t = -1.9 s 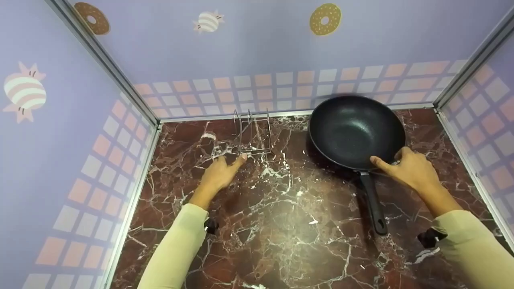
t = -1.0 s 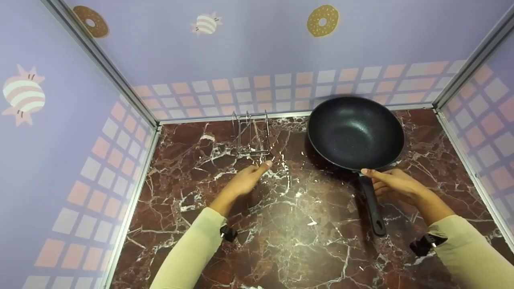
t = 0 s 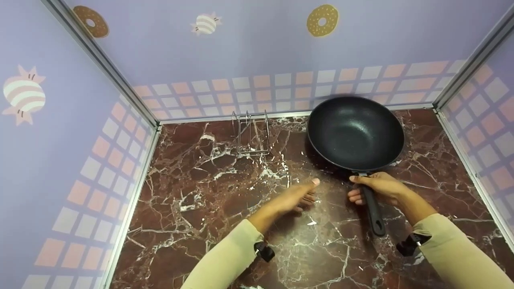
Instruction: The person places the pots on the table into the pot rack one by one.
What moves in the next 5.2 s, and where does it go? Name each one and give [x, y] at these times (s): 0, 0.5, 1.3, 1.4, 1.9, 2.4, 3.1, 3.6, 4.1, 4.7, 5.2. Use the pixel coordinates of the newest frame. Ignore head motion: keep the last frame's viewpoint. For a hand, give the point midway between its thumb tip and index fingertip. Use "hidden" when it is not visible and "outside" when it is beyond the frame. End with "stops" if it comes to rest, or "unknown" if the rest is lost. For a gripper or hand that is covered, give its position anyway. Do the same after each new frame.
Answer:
left hand: [314, 184] [336, 194] [368, 208] [372, 209] [383, 208] [384, 207] [384, 208] [385, 207] [384, 205] [381, 206] [375, 206]

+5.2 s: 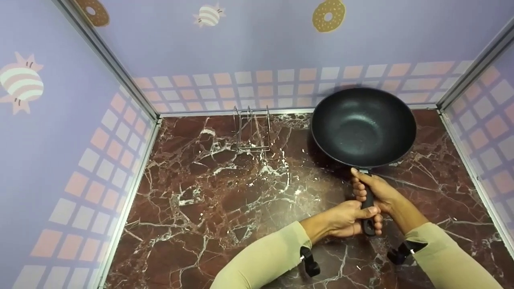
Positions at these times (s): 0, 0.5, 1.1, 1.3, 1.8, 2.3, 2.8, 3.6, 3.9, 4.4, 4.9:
black wok with long handle: [363, 130] [369, 128] [367, 119] [366, 117] [361, 114] [353, 108] [345, 103] [332, 95] [329, 92] [319, 87] [309, 83]
left hand: [375, 206] [370, 207] [361, 205] [361, 205] [353, 200] [347, 201] [337, 199] [324, 195] [320, 194] [312, 191] [304, 190]
right hand: [354, 173] [354, 171] [348, 172] [345, 172] [339, 171] [332, 171] [323, 168] [310, 163] [306, 162] [297, 159] [289, 157]

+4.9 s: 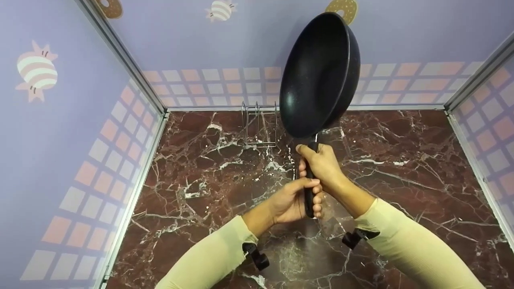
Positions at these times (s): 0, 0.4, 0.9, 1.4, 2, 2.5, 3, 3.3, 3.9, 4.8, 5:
black wok with long handle: [320, 79] [312, 76] [294, 76] [282, 77] [276, 77] [269, 78] [256, 81] [252, 82] [248, 83] [254, 95] [253, 94]
left hand: [312, 185] [307, 185] [294, 182] [282, 180] [273, 182] [267, 184] [258, 184] [253, 182] [247, 179] [245, 174] [244, 173]
right hand: [297, 152] [290, 151] [276, 149] [266, 148] [254, 144] [246, 145] [237, 147] [237, 146] [232, 150] stops

